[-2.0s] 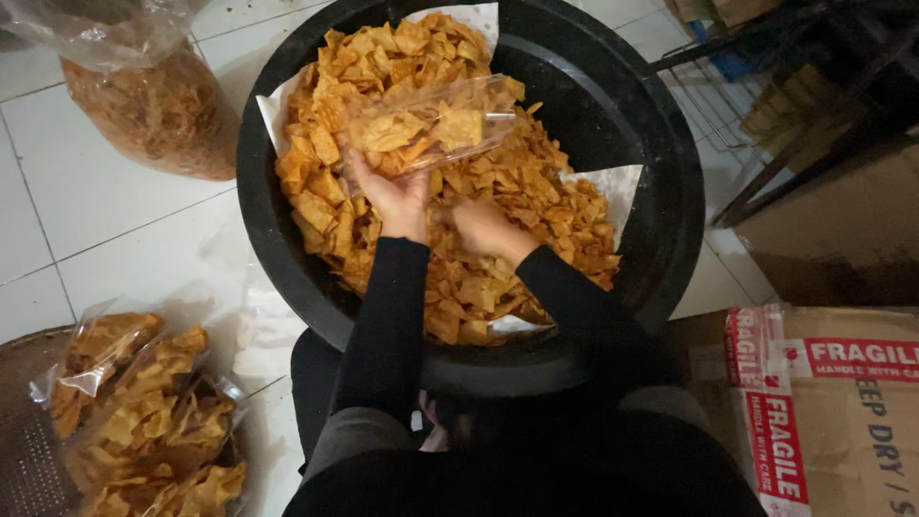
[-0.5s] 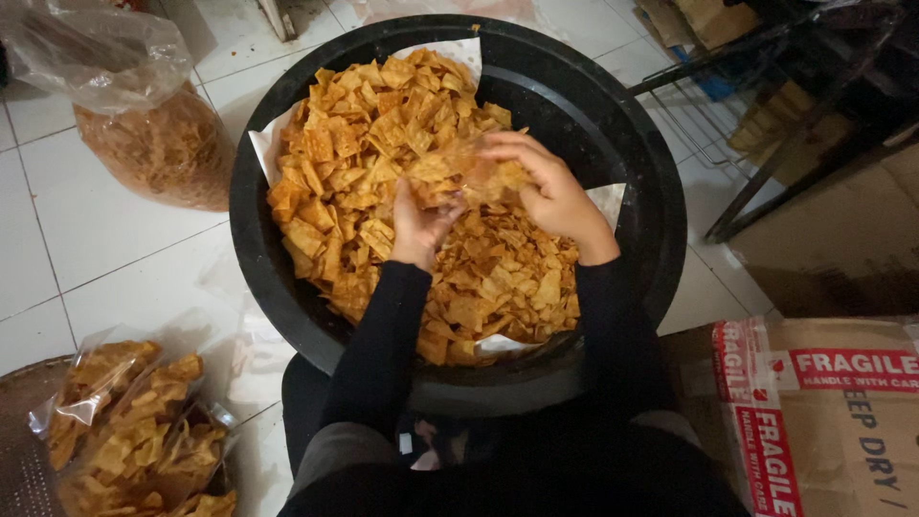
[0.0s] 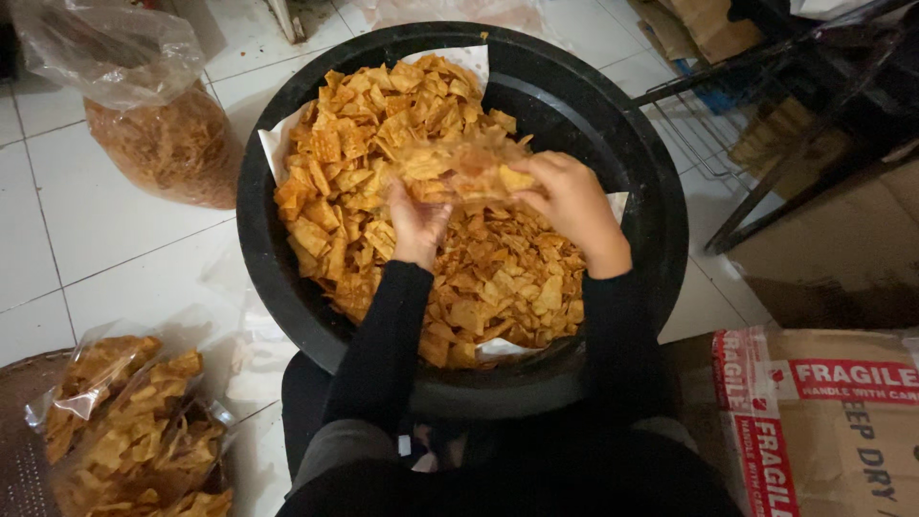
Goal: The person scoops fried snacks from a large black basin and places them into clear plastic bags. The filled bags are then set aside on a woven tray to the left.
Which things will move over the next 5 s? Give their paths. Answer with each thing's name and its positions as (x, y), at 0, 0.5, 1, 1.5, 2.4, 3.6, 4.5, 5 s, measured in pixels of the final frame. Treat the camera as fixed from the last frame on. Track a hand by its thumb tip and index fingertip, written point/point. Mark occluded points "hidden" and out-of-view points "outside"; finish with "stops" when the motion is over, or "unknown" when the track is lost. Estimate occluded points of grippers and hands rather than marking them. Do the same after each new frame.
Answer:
clear plastic bag of chips: (457, 169) (443, 172) (443, 174) (431, 172) (418, 158) (459, 181) (415, 204) (413, 214)
left hand: (392, 174)/(423, 160) (382, 179)/(408, 159) (382, 184)/(407, 164) (398, 171)/(426, 160) (366, 165)/(392, 152) (427, 187)/(436, 180) (365, 219)/(398, 202) (378, 222)/(398, 204)
right hand: (515, 198)/(517, 167) (487, 210)/(493, 168) (485, 215)/(508, 163) (485, 187)/(478, 177) (500, 308)/(484, 238) (526, 188)/(526, 144) (482, 305)/(454, 264) (549, 200)/(578, 184)

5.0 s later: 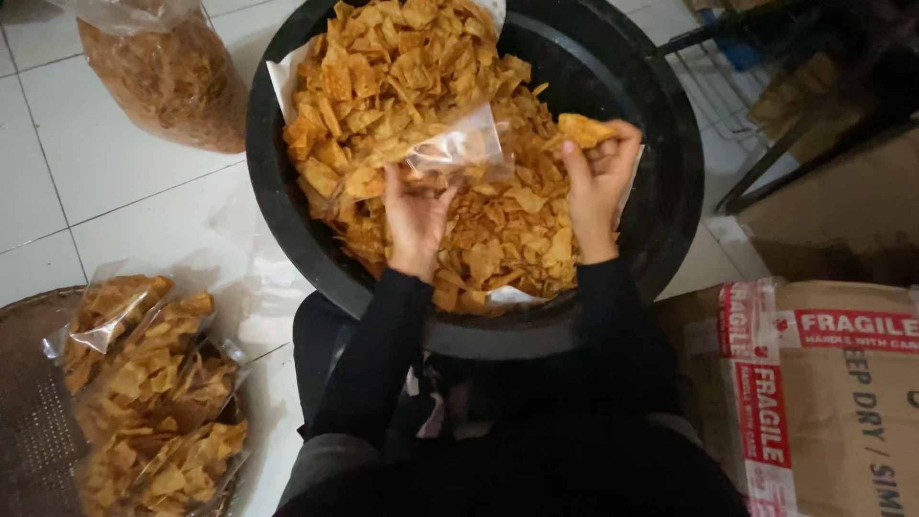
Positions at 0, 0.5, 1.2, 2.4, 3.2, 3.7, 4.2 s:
clear plastic bag of chips: (424, 155) (439, 174) (426, 164) (413, 148) (56, 334) (51, 369) (51, 369)
handful of fried chips: (584, 131) (496, 163) hidden hidden hidden hidden hidden
left hand: (386, 165)/(406, 148) (398, 176)/(431, 157) (381, 176)/(414, 158) (367, 169)/(380, 144) (12, 343)/(39, 331) (311, 351)/(249, 334) (310, 366)/(305, 341)
right hand: (567, 143)/(599, 125) (510, 168)/(509, 140) (483, 289)/(490, 270) (517, 211)/(520, 160) (554, 164)/(561, 142) (548, 151)/(556, 135) (543, 150)/(556, 133)

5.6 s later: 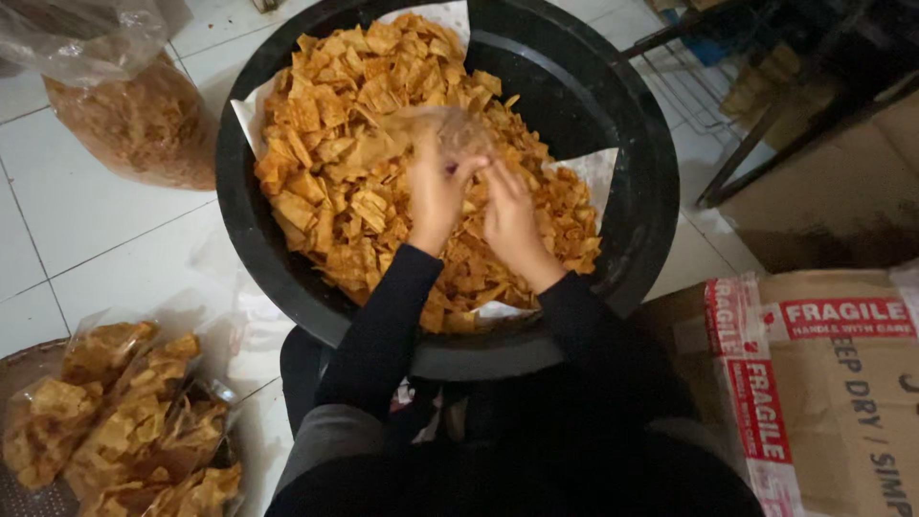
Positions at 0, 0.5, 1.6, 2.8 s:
empty clear plastic bag: (442, 136) (553, 131) (401, 138) (460, 144)
left hand: (479, 156)/(444, 121) (544, 252)/(575, 195) (289, 122)/(301, 125) (351, 131)/(370, 144)
right hand: (494, 192)/(485, 156) (552, 147)/(572, 115) (495, 158)/(507, 150) (474, 203)/(477, 170)

